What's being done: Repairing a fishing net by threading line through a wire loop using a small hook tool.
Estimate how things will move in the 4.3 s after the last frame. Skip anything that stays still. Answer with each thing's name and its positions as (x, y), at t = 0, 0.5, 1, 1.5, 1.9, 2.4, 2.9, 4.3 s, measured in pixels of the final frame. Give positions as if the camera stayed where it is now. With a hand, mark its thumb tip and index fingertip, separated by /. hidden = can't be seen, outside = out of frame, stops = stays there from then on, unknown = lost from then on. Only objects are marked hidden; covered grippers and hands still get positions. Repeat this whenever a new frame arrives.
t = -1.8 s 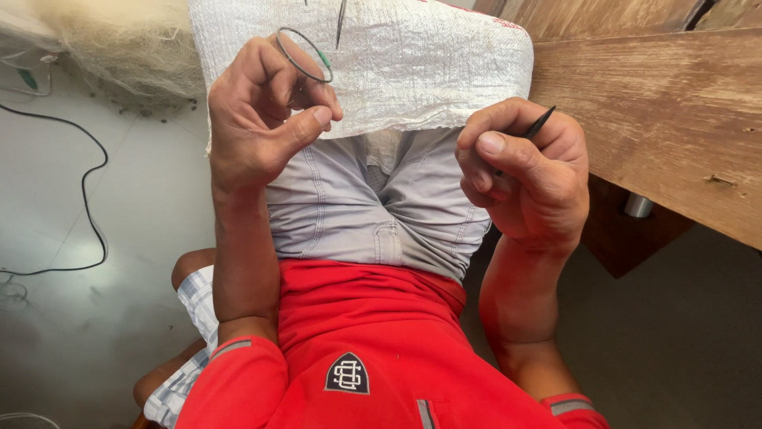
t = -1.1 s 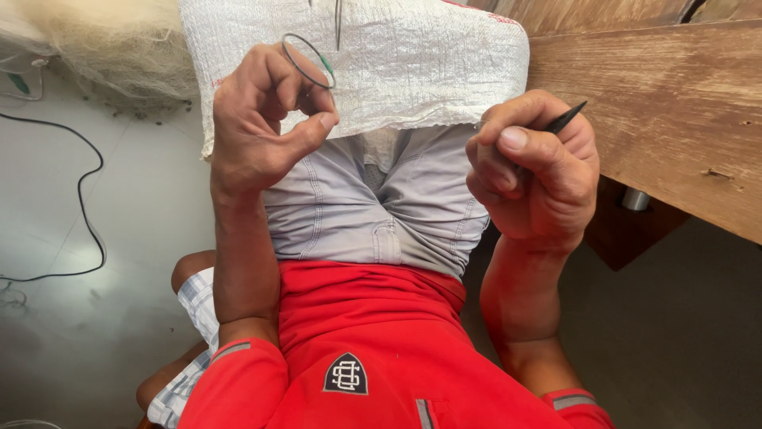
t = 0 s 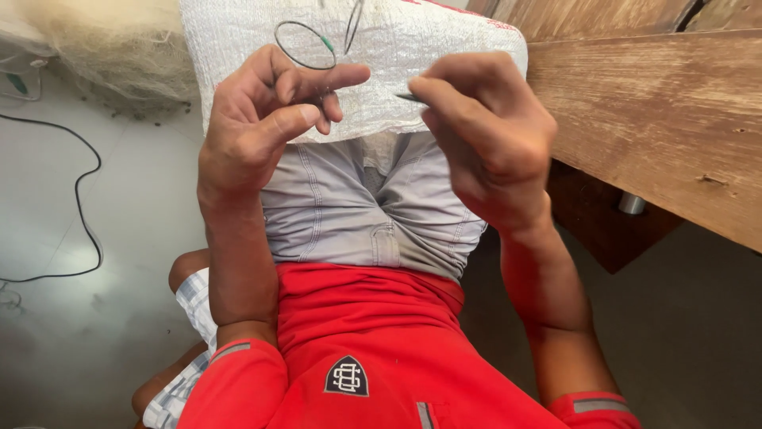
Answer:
black netting needle: (426, 100) (376, 80) (366, 109) (271, 232) (326, 180) (388, 122) (420, 128) hidden
wire ring with green joint: (306, 45) (314, 59) (331, 68) (327, 53) (318, 42) (332, 30) (334, 27) (324, 45)
left hand: (314, 115)/(280, 106) (317, 122)/(288, 114) (329, 123)/(303, 117) (325, 117)/(294, 109) (344, 112)/(299, 101) (351, 112)/(307, 96) (353, 109)/(306, 90) (338, 112)/(299, 103)
right hand: (432, 95)/(417, 79) (376, 75)/(368, 81) (370, 98)/(332, 112) (256, 304)/(250, 310) (279, 342)/(243, 323) (394, 124)/(388, 105) (425, 140)/(433, 98) (387, 225)/(378, 221)

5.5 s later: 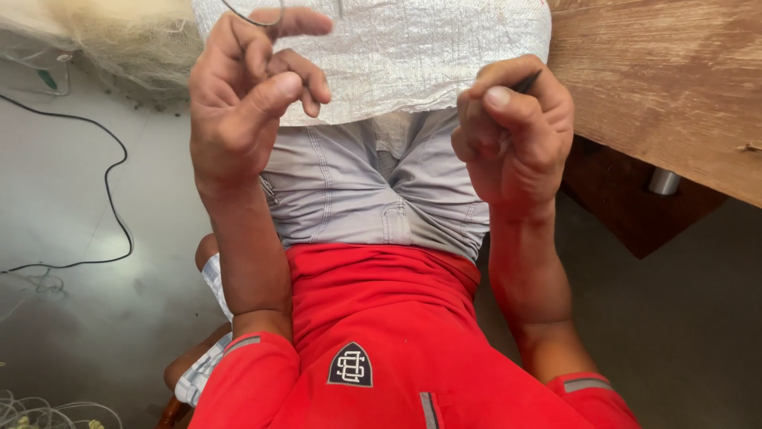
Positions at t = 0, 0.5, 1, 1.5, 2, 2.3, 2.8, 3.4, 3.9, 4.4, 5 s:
black netting needle: (519, 91) (473, 116) (446, 141) (434, 146) (432, 155) (430, 158) (411, 175) (394, 182) (397, 186) (400, 181) (405, 180)
wire ring with green joint: (252, 6) (259, 5) outside outside outside (258, 1) (262, 3) outside outside outside outside
left hand: (294, 82)/(256, 81) (266, 59)/(233, 64) (258, 52)/(232, 62) (255, 53)/(231, 62) (258, 58)/(232, 62) (266, 64)/(234, 63) (274, 61)/(239, 67) (284, 56)/(247, 63) (280, 49)/(243, 65) (279, 45)/(242, 59) (285, 51)/(248, 62)
right hand: (489, 97)/(481, 98) (446, 117)/(436, 118) (419, 144)/(405, 147) (406, 146)/(395, 147) (400, 149)/(389, 151) (400, 155)/(390, 157) (381, 172)/(372, 174) (365, 179)/(355, 182) (365, 182)/(357, 183) (374, 180)/(363, 181) (379, 179)/(368, 180)

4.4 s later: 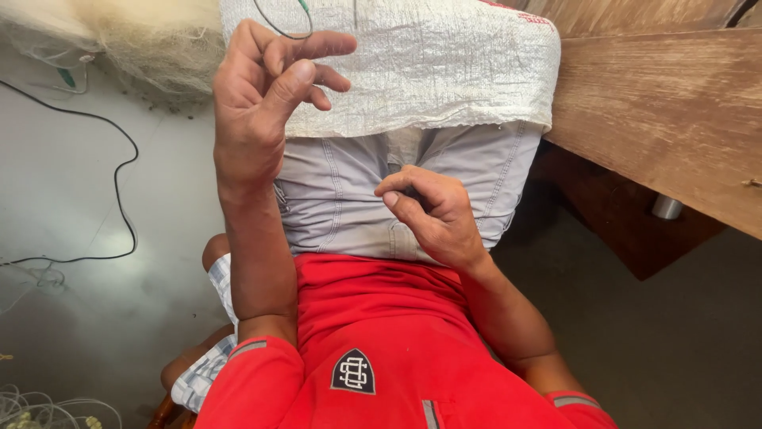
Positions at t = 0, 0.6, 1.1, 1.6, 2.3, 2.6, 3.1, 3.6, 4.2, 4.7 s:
black netting needle: (414, 195) (419, 195) (422, 181) (543, 96) (451, 69) (418, 59) (371, 45) (375, 52) (386, 55) (408, 56)
wire ring with green joint: (282, 12) (288, 18) (263, 4) (279, 7) (314, 16) (286, 10) (290, 8) (303, 4) (325, 8) outside
left hand: (310, 64)/(275, 75) (314, 70)/(279, 78) (316, 64)/(267, 75) (327, 79)/(271, 79) (359, 83)/(284, 79) (292, 161)/(273, 94) (301, 35)/(261, 57) (322, 39)/(279, 57) (352, 45)/(300, 58) (348, 42)/(297, 55)
right hand: (388, 193)/(377, 193) (394, 193)/(382, 193) (402, 179)/(395, 165) (542, 109)/(519, 47) outside (27, 221)/(24, 263) (377, 31)/(374, 33) (371, 41)/(372, 40) (377, 53)/(380, 32) (402, 48)/(406, 18)

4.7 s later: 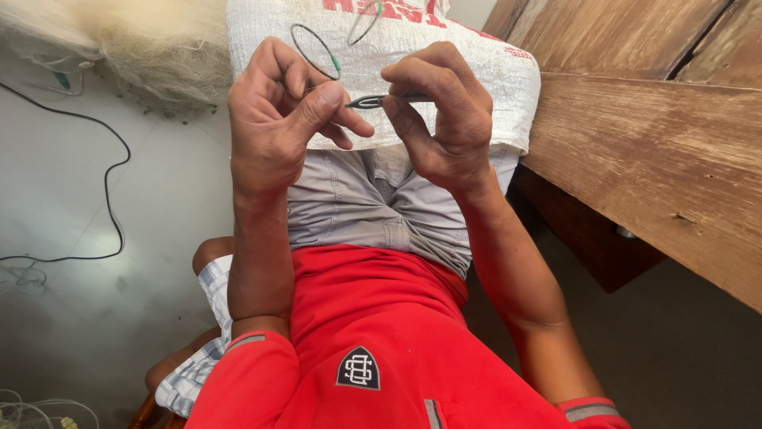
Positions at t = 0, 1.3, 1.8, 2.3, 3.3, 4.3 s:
black netting needle: (392, 100) (381, 101) (450, 87) (383, 104) (363, 118) (357, 127)
wire ring with green joint: (316, 52) (324, 52) (318, 40) (308, 43) (287, 42) (284, 56)
left hand: (341, 87)/(297, 96) (347, 87)/(306, 91) (344, 74)/(304, 82) (325, 68)/(286, 88) (309, 70)/(260, 100) (303, 89)/(255, 113)
right hand: (387, 92)/(391, 71) (371, 102)/(373, 66) (461, 104)/(461, 82) (379, 105)/(369, 95) (349, 111)/(339, 102) (344, 124)/(338, 111)

